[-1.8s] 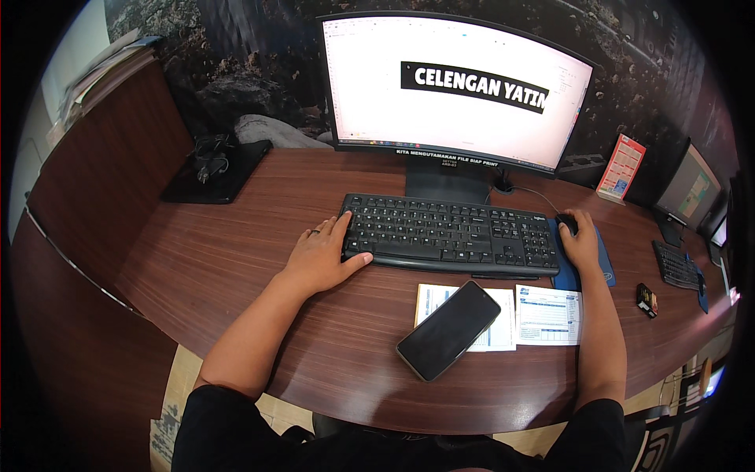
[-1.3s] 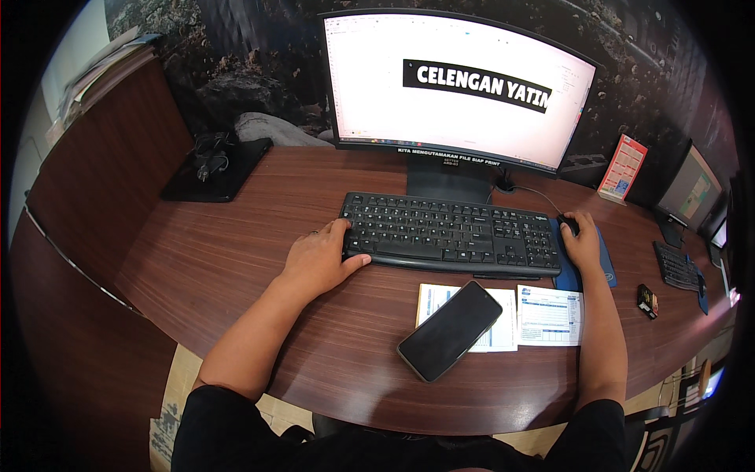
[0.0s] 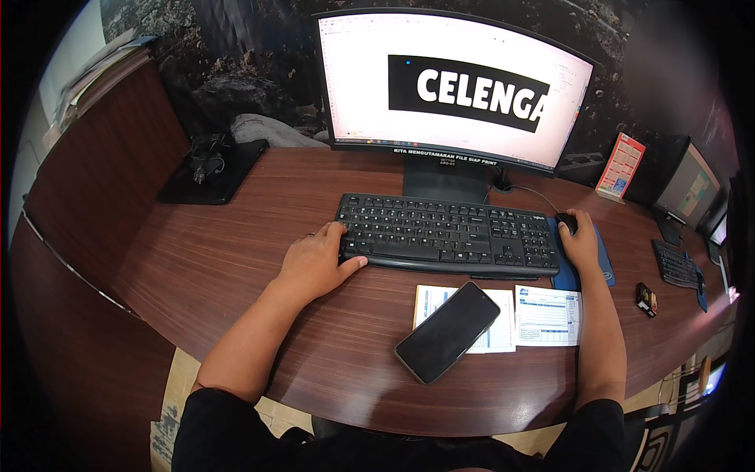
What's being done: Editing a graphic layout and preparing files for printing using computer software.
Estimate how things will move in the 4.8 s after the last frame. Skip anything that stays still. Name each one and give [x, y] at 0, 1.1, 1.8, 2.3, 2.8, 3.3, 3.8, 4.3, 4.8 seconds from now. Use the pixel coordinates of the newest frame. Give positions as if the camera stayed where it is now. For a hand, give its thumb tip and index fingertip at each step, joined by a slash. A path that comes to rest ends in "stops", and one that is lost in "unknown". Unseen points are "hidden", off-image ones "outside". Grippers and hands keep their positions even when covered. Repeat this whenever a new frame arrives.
left hand: [363, 260]/[340, 231] [359, 261]/[337, 225] [361, 261]/[339, 224] [363, 261]/[340, 225] [363, 261]/[339, 226] [363, 261]/[339, 226] [361, 264]/[357, 228] [359, 263]/[363, 232] [359, 263]/[363, 234]

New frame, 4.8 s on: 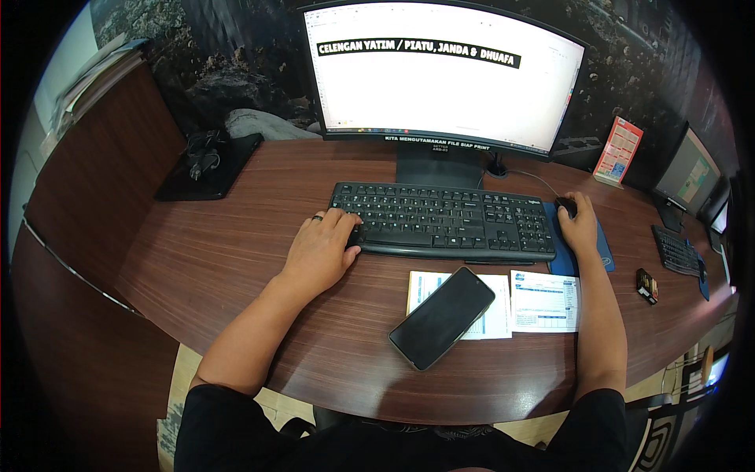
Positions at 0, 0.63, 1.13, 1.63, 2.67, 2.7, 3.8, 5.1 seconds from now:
left hand: [353, 251]/[356, 222] [413, 243]/[405, 202] [382, 243]/[361, 183] [349, 244]/[323, 197] [334, 239]/[345, 215] [333, 240]/[345, 217] [333, 238]/[345, 214] [353, 244]/[325, 209]

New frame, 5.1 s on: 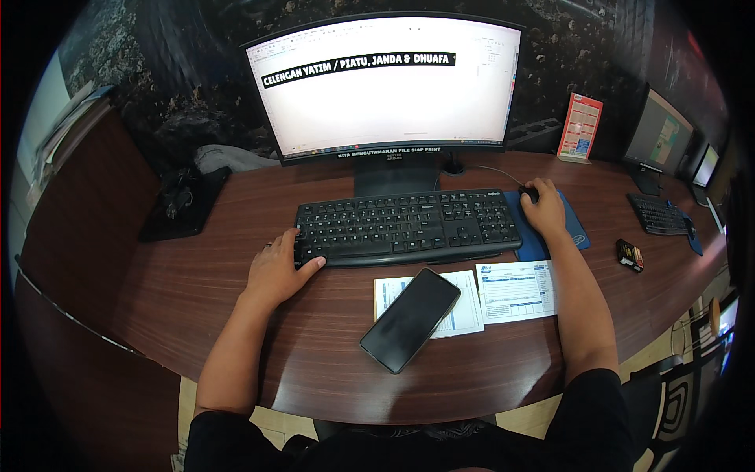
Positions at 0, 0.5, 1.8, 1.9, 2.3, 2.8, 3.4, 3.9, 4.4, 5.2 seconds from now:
left hand: [322, 261]/[293, 231] [321, 265]/[308, 236] [363, 250]/[346, 208] [343, 245]/[314, 200] [321, 260]/[290, 219] [323, 266]/[296, 222] [330, 265]/[301, 224] stops

